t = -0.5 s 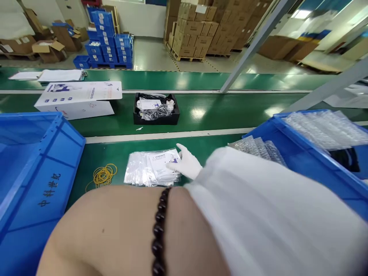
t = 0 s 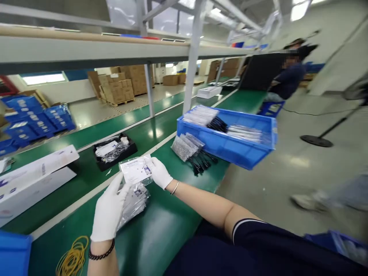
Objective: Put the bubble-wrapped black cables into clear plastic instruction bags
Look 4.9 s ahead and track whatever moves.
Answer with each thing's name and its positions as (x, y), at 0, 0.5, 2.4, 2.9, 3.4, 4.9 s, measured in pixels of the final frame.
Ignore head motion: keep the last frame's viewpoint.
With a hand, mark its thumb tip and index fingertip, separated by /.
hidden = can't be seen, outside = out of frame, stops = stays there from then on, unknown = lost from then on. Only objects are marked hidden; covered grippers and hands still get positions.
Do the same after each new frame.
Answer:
bubble-wrapped black cable: hidden hidden (170, 157) (172, 162) (171, 166) (174, 157)
clear plastic instruction bag: (137, 170) (151, 183) hidden hidden hidden (158, 180)
left hand: (122, 189)/(126, 178) (148, 187)/(145, 173) unknown
right hand: (147, 161)/(149, 167) (158, 175)/(160, 180) (175, 166)/(174, 160) (177, 167)/(177, 163) (181, 179)/(181, 153) (177, 159)/(181, 160)

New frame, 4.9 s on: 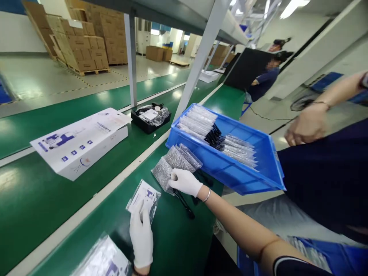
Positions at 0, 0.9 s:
bubble-wrapped black cable: (166, 177) (147, 210)
clear plastic instruction bag: (144, 200) (104, 243)
left hand: (143, 210)/(142, 202) (134, 263)/(117, 247)
right hand: (170, 182)/(174, 181) (160, 225)/(150, 213)

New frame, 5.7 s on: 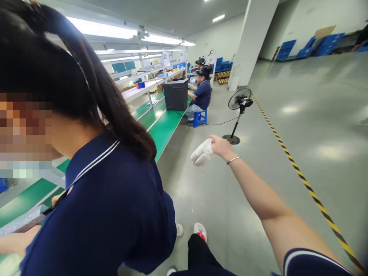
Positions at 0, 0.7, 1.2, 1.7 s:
white work gloves: hidden (199, 190) (183, 174) (140, 162)
smartphone: hidden hidden (185, 173) (141, 177)

